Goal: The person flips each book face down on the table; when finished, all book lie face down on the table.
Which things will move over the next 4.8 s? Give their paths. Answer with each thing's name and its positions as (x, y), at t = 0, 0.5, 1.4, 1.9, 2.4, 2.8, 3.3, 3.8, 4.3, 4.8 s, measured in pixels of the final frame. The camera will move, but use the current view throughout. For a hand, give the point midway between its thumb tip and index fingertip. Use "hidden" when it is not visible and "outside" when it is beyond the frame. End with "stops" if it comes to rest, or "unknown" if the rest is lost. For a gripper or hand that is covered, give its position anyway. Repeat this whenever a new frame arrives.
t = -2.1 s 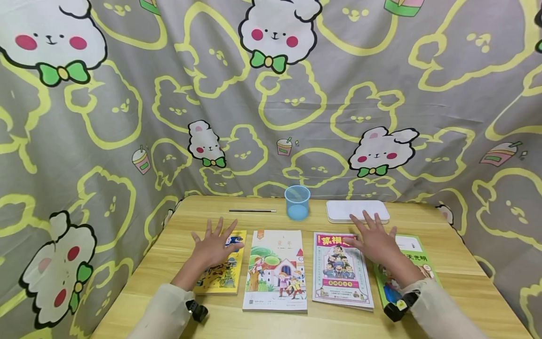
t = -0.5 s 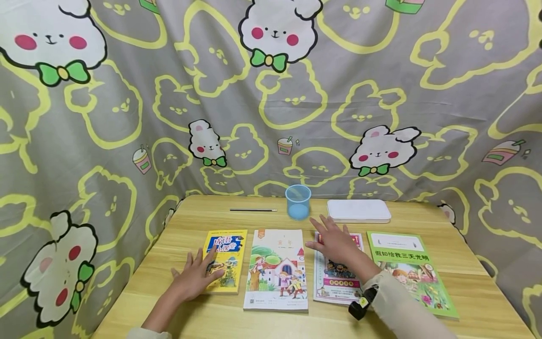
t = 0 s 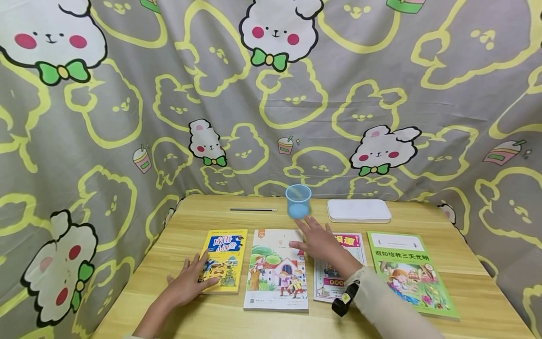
left hand: (211, 265) (206, 274) (202, 279) (202, 278) (202, 279) (203, 278) (203, 278) (201, 273) (200, 266) (202, 262)
right hand: (293, 232) (274, 235) (248, 240) (242, 238) stops

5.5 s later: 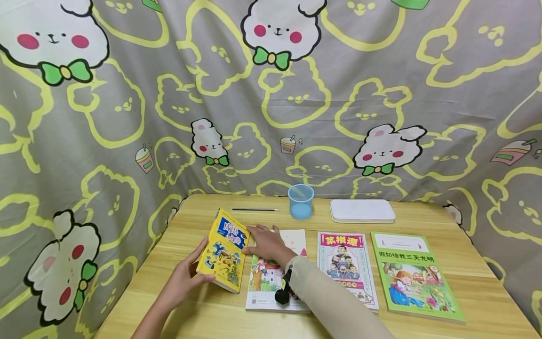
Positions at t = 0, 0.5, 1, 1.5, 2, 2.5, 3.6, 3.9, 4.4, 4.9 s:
left hand: (211, 258) (215, 257) (218, 256) (224, 255) (226, 256) (223, 258) (230, 265) (234, 269) (235, 273) (237, 276)
right hand: (243, 240) (240, 236) (232, 219) (229, 210) (230, 211) (228, 212) (235, 220) (239, 225) (240, 230) (242, 234)

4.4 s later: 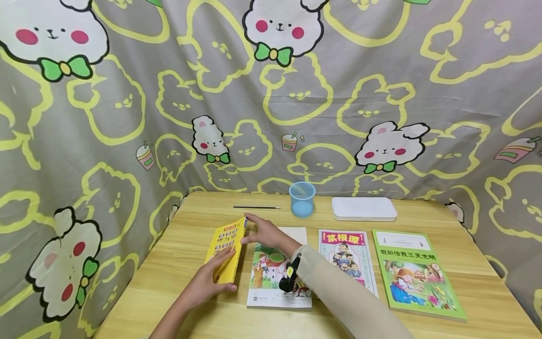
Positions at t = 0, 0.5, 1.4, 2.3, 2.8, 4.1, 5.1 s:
left hand: (236, 271) (238, 273) (239, 278) stops

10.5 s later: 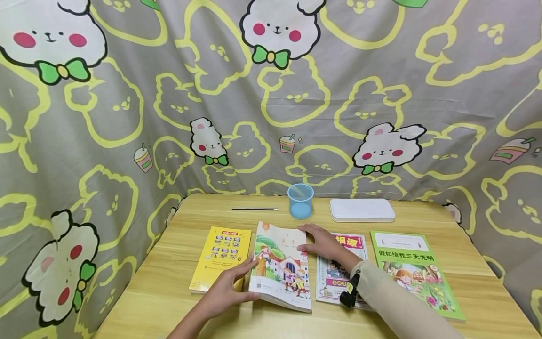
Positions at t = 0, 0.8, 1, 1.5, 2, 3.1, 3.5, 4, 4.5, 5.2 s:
white book with castle illustration: (281, 265) (283, 261) (283, 261) (286, 260) (287, 260) (275, 258) (267, 257) (266, 257) (274, 257) (282, 259)
left hand: (259, 278) (266, 280) (267, 281) (270, 281) (272, 281) (266, 274) (261, 274) (269, 274) (278, 275) (291, 270)
right hand: (298, 239) (298, 237) (297, 237) (287, 233) (274, 221) (263, 210) (259, 209) (264, 210) (273, 211) (290, 216)

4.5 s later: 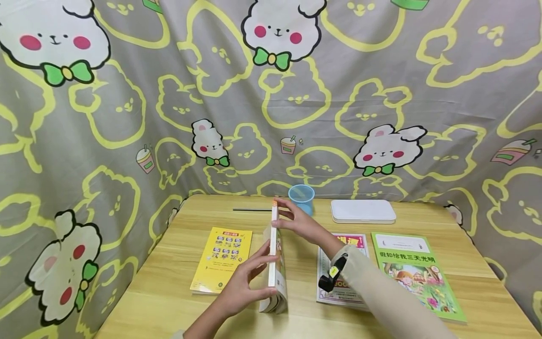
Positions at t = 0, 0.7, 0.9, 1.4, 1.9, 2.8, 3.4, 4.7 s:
white book with castle illustration: (274, 257) (283, 259) (281, 260) (282, 263) (284, 267) stops
left hand: (279, 275) (292, 271) (295, 276) (302, 284) (311, 290) unknown
right hand: (273, 211) (290, 216) (294, 220) (301, 226) (308, 232) (311, 239) (309, 242) (321, 240)

